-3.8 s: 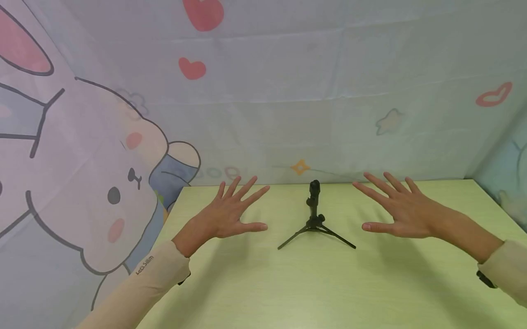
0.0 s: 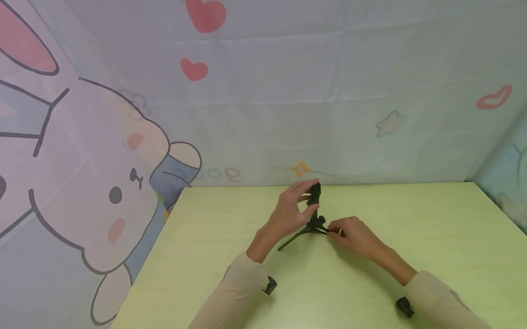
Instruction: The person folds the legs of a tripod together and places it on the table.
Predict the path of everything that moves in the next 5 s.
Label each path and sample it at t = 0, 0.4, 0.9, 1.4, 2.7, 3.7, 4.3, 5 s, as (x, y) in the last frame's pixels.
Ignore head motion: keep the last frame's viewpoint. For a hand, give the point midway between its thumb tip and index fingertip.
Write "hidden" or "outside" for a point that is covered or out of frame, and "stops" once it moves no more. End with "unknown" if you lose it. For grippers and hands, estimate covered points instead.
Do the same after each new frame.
right hand: (322, 231) (321, 229) (322, 229) (322, 229) (321, 226) (320, 222) (319, 217) (317, 215)

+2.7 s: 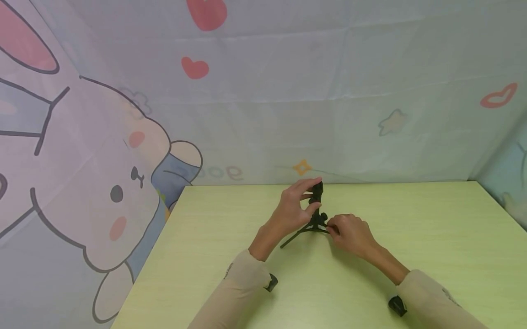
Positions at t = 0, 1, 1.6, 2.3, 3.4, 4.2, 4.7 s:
right hand: (322, 226) (321, 221) (321, 216) (319, 214) stops

